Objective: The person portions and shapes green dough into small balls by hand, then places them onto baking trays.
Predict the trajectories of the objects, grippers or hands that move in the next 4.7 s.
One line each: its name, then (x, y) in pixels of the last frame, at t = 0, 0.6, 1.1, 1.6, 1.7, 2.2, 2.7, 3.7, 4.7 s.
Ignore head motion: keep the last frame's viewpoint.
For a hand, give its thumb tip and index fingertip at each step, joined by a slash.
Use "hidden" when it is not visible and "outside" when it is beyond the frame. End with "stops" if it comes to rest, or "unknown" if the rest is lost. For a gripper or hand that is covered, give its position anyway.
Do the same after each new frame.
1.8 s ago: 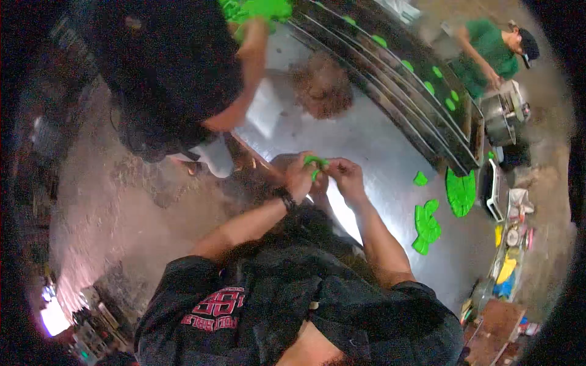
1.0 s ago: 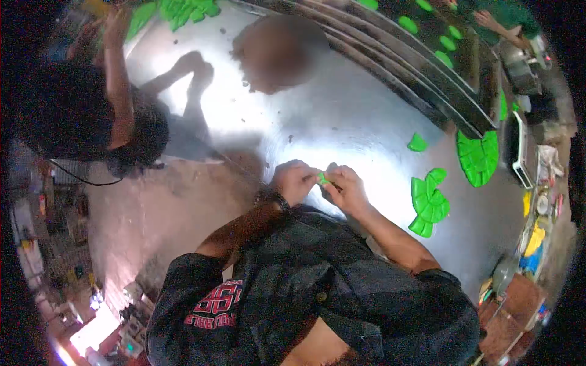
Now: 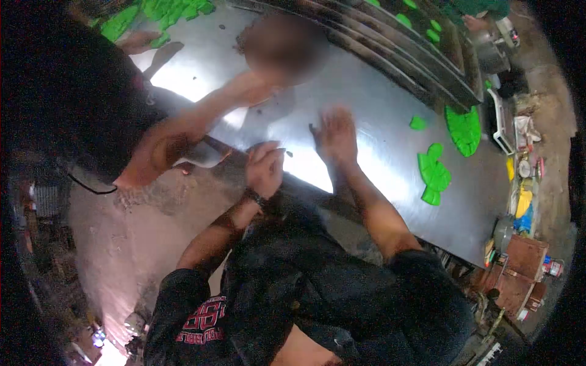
green dough piece: (352, 156) (363, 148) (388, 73) (402, 20) stops
green dough piece: (418, 123) (418, 123) (418, 123) (401, 137) (375, 137) (329, 149) (335, 149) (315, 140) (360, 158)
left hand: (284, 157)/(284, 150) (348, 158)/(349, 129) unknown
right hand: (325, 120)/(336, 101) (383, 145)/(375, 126) unknown

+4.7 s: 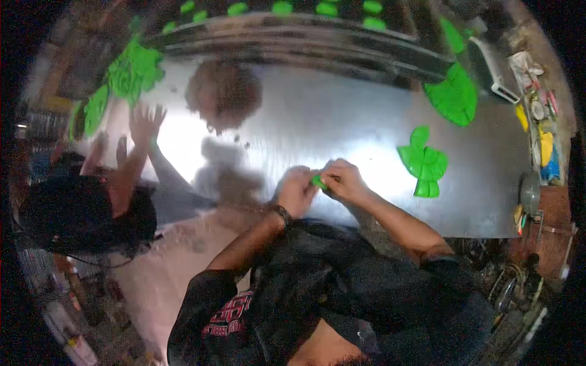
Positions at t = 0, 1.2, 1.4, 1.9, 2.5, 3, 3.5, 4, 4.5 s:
green dough piece: (319, 182) hidden hidden (267, 34) hidden hidden hidden hidden hidden
left hand: (317, 183)/(317, 173) (228, 192)/(230, 188) (232, 185)/(232, 178) (237, 159)/(229, 145) (239, 163)/(232, 150) (263, 191)/(259, 177) (344, 176)/(341, 160) (424, 140)/(423, 132) (413, 150)/(407, 144)
right hand: (325, 181)/(322, 176) (279, 160)/(288, 136) (284, 159)/(298, 138) (257, 28)/(247, 16) (374, 39)/(369, 39) (446, 189)/(448, 192) (438, 175)/(443, 172) (439, 179)/(447, 170) (431, 171)/(436, 163)

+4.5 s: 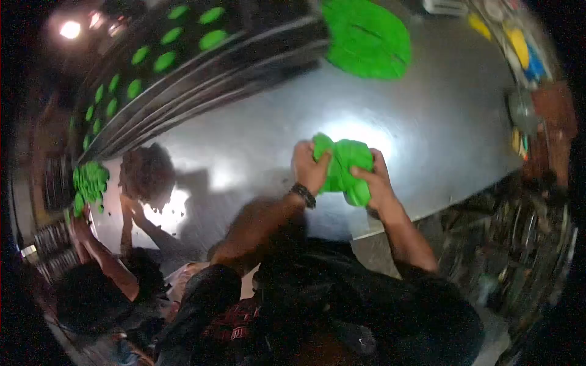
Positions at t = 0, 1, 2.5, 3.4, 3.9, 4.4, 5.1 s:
cluster of cut green dough: (343, 166) (205, 142) stops
green dough piece: hidden (269, 163) (210, 223) (163, 236) (174, 258) (230, 239) (228, 232)
left hand: (327, 149)/(315, 146) (235, 190)/(222, 174) (206, 229)/(201, 225) (157, 240)/(156, 232) (161, 260)/(173, 248) (228, 243)/(224, 234) (221, 243)/(220, 240)
right hand: (353, 169)/(364, 150) (264, 164)/(268, 154) (171, 191)/(171, 184) (169, 242)/(161, 239) (177, 271)/(171, 269) (226, 245)/(226, 240) (231, 236)/(226, 234)

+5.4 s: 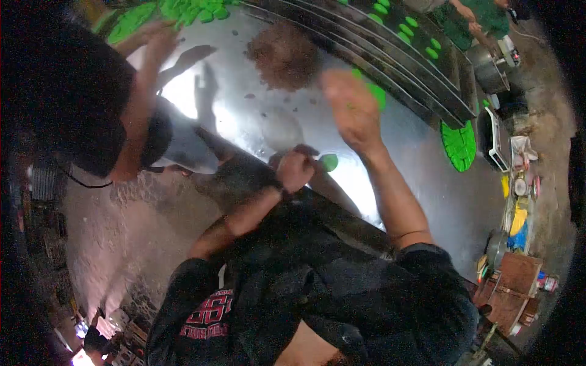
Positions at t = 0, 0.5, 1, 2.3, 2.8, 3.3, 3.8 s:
green dough piece: hidden hidden hidden (288, 146) (289, 92) (298, 126) (341, 146)
left hand: (311, 164)/(308, 158) (263, 168)/(261, 166) (312, 128)/(309, 128) (288, 154)/(281, 143) (275, 87)/(288, 88) (294, 117)/(302, 114) (332, 132)/(344, 142)
right hand: (327, 109)/(326, 98) (311, 127)/(320, 108) (326, 149)/(330, 136) (307, 125)/(302, 117) (313, 83)/(312, 82) (316, 127)/(313, 118) (340, 155)/(343, 144)

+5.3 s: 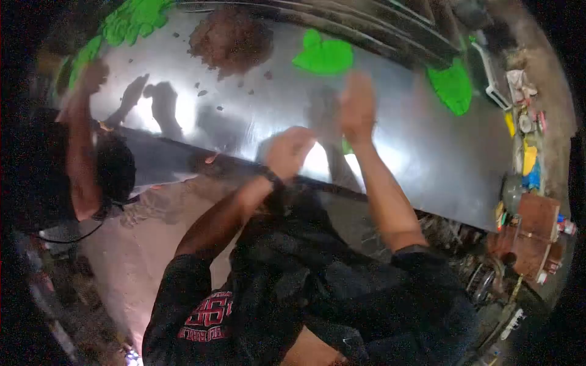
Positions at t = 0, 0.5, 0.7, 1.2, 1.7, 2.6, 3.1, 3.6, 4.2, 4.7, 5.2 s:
green dough piece: hidden hidden hidden (372, 85) (253, 126) (266, 99) (257, 141) (270, 141) (269, 135) (291, 120) (317, 103)
left hand: (312, 141)/(313, 137) (336, 79)/(329, 62) (350, 77)/(343, 57) (369, 62)/(363, 67) (243, 141)/(233, 129) (257, 99)/(263, 96) (233, 135)/(245, 127) (265, 144)/(261, 136) (262, 146)/(258, 135) (233, 148)/(233, 146) (199, 160)/(202, 157)
right hand: (345, 98)/(350, 80) (356, 51)/(354, 45) (341, 50)/(340, 39) (376, 85)/(380, 77) (257, 129)/(256, 125) (275, 117)/(264, 108) (263, 151)/(257, 139) (274, 139)/(271, 137) (275, 138)/(270, 131) (209, 108)/(207, 82) (221, 117)/(225, 88)

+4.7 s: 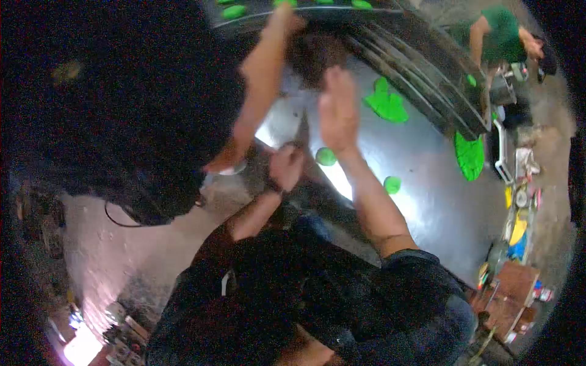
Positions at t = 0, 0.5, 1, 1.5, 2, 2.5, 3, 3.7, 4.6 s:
green dough piece: (392, 185) (392, 185) (392, 185) (392, 185) (391, 181) (450, 78) stops
green dough piece: (326, 156) (326, 156) (326, 156) (354, 161) (378, 146) (436, 64) (422, 58) stops
green dough piece: (355, 149) (382, 142) (409, 137) (469, 106) stops
green dough piece: hidden hidden hidden hidden hidden hidden (401, 113) (372, 152) (347, 112)
left hand: (298, 155)/(297, 153) (270, 154)/(271, 152) (365, 159)/(368, 145) (363, 154)/(356, 148) (388, 135)/(386, 136) (441, 60)/(443, 53) (398, 107)/(403, 105) (367, 149)/(365, 139) (342, 103)/(348, 105)
right hand: (308, 112)/(315, 90) (307, 124)/(319, 100) (427, 138)/(423, 120) (486, 114)/(484, 112) (394, 179)/(402, 174) (455, 87)/(454, 80) (404, 114)/(407, 114) (380, 154)/(384, 147) (344, 82)/(342, 81)

